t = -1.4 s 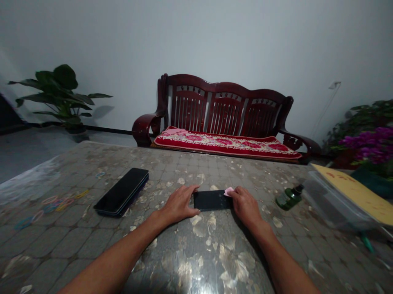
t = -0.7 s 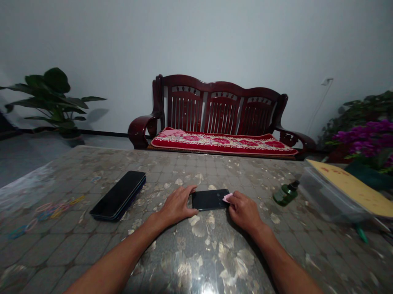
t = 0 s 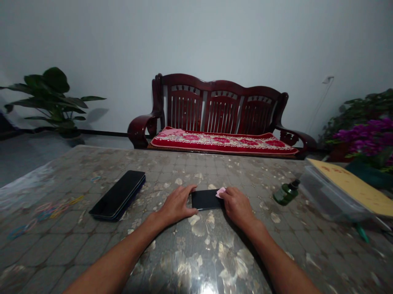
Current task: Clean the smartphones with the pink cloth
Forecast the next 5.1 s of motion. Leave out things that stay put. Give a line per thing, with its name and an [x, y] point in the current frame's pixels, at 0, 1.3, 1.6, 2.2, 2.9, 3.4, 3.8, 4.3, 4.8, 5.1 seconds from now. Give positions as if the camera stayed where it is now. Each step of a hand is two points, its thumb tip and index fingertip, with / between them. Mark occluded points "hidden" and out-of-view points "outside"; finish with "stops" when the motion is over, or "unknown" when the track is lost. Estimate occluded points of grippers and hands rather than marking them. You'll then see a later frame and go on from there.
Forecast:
dark blue smartphone: [211, 199] [210, 199] [210, 200] [210, 200] [209, 199] [211, 197] [210, 199] [212, 194] [210, 193] [209, 191]
small pink cloth: [221, 193] [220, 191] [213, 192] [214, 194] [214, 200] [207, 205] [223, 197] [231, 189] [221, 186] [218, 184]
left hand: [194, 210]/[196, 188] [194, 210]/[196, 188] [194, 210]/[196, 189] [194, 210]/[198, 190] [193, 210]/[197, 190] [194, 209]/[197, 190] [194, 210]/[198, 193] [195, 201]/[200, 195] [196, 196]/[196, 195] [197, 196]/[195, 196]
right hand: [226, 197]/[219, 196] [223, 193]/[218, 193] [217, 196]/[210, 195] [217, 198]/[211, 196] [221, 205]/[212, 205] [214, 212]/[205, 211] [230, 203]/[221, 202] [237, 196]/[229, 192] [224, 195]/[215, 188] [221, 192]/[212, 187]

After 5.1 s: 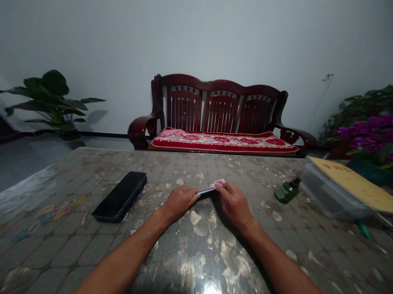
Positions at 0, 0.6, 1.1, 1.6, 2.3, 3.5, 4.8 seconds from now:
small pink cloth: [219, 184] [209, 188] [209, 188] [210, 187] [208, 187] [219, 182] [234, 185]
left hand: [198, 195]/[196, 196] [199, 196]/[196, 197] [199, 196]/[195, 197] [199, 196]/[195, 197] [199, 196]/[196, 197] [199, 197]/[196, 197] [203, 197]/[205, 197]
right hand: [222, 192]/[214, 187] [211, 196]/[203, 192] [209, 196]/[203, 192] [210, 195]/[205, 191] [209, 195]/[204, 192] [219, 189]/[213, 186] [232, 182]/[231, 178]

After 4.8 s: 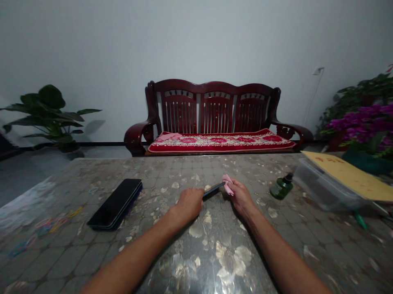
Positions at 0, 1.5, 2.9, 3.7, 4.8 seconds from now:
dark blue smartphone: [211, 192] [197, 194] [198, 192] [197, 202] [199, 202]
small pink cloth: [228, 185] [202, 175] [208, 172] [206, 172] [205, 178]
left hand: [198, 199]/[201, 199] [198, 205]/[203, 188] [203, 204]/[203, 191] [192, 189]/[204, 195] [188, 184]/[209, 191]
right hand: [226, 182]/[225, 178] [213, 185]/[200, 179] [216, 182]/[203, 174] [210, 183]/[200, 176] [208, 186]/[197, 183]

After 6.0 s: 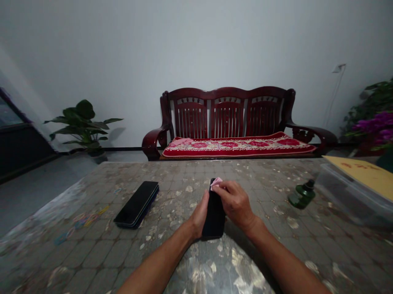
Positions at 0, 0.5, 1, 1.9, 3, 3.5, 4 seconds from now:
dark blue smartphone: [214, 211] [213, 210] [212, 209] [214, 210] [209, 204] [209, 208] [209, 209]
small pink cloth: [216, 184] [214, 185] [216, 185] [221, 180] [214, 196] [213, 200] [212, 201]
left hand: [207, 189]/[224, 195] [207, 189]/[222, 191] [204, 189]/[222, 196] [207, 189]/[224, 201] [206, 186]/[208, 188] [209, 195]/[212, 192] [204, 205]/[210, 202]
right hand: [219, 192]/[212, 190] [221, 195]/[209, 189] [223, 193]/[211, 188] [226, 188]/[214, 181] [220, 201]/[208, 199] [219, 206]/[210, 203] [216, 208]/[209, 206]

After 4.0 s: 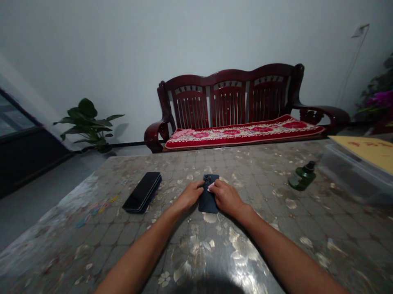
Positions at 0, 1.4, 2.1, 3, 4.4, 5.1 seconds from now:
small pink cloth: [211, 187] [211, 176] [209, 182] stops
left hand: [203, 191]/[210, 188] [204, 212]/[212, 208] [207, 212]/[211, 210] [207, 212]/[211, 210] [206, 211]/[211, 211] [203, 211]/[211, 210]
right hand: [215, 193]/[209, 192] [214, 179]/[208, 181] [214, 185]/[207, 188] [217, 181]/[209, 184] stops

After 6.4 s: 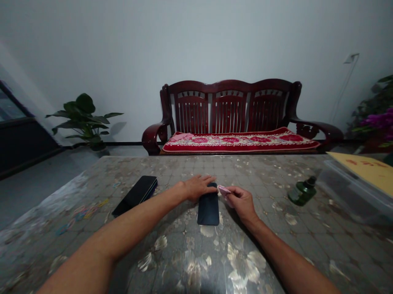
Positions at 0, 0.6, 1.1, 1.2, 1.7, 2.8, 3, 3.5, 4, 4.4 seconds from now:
dark blue smartphone: [209, 204] [215, 199] [209, 203] stops
small pink cloth: [224, 191] [228, 187] [220, 194] [214, 199] [218, 190] [211, 192] [204, 198] [204, 204] [209, 201] [220, 194]
left hand: [196, 199]/[218, 191] [204, 210]/[200, 194] [197, 219]/[199, 196] [197, 218]/[199, 195] [197, 215]/[199, 195] [198, 216]/[199, 192] [197, 216]/[199, 193] [197, 215]/[199, 193] [197, 215]/[199, 193] [198, 214]/[196, 197]
right hand: [225, 193]/[222, 191] [233, 191]/[224, 188] [223, 200]/[216, 200] [218, 203]/[212, 203] [220, 194]/[215, 195] [212, 196]/[207, 196] [209, 203]/[203, 203] [210, 209]/[202, 206] [216, 205]/[209, 204] [225, 199]/[216, 197]

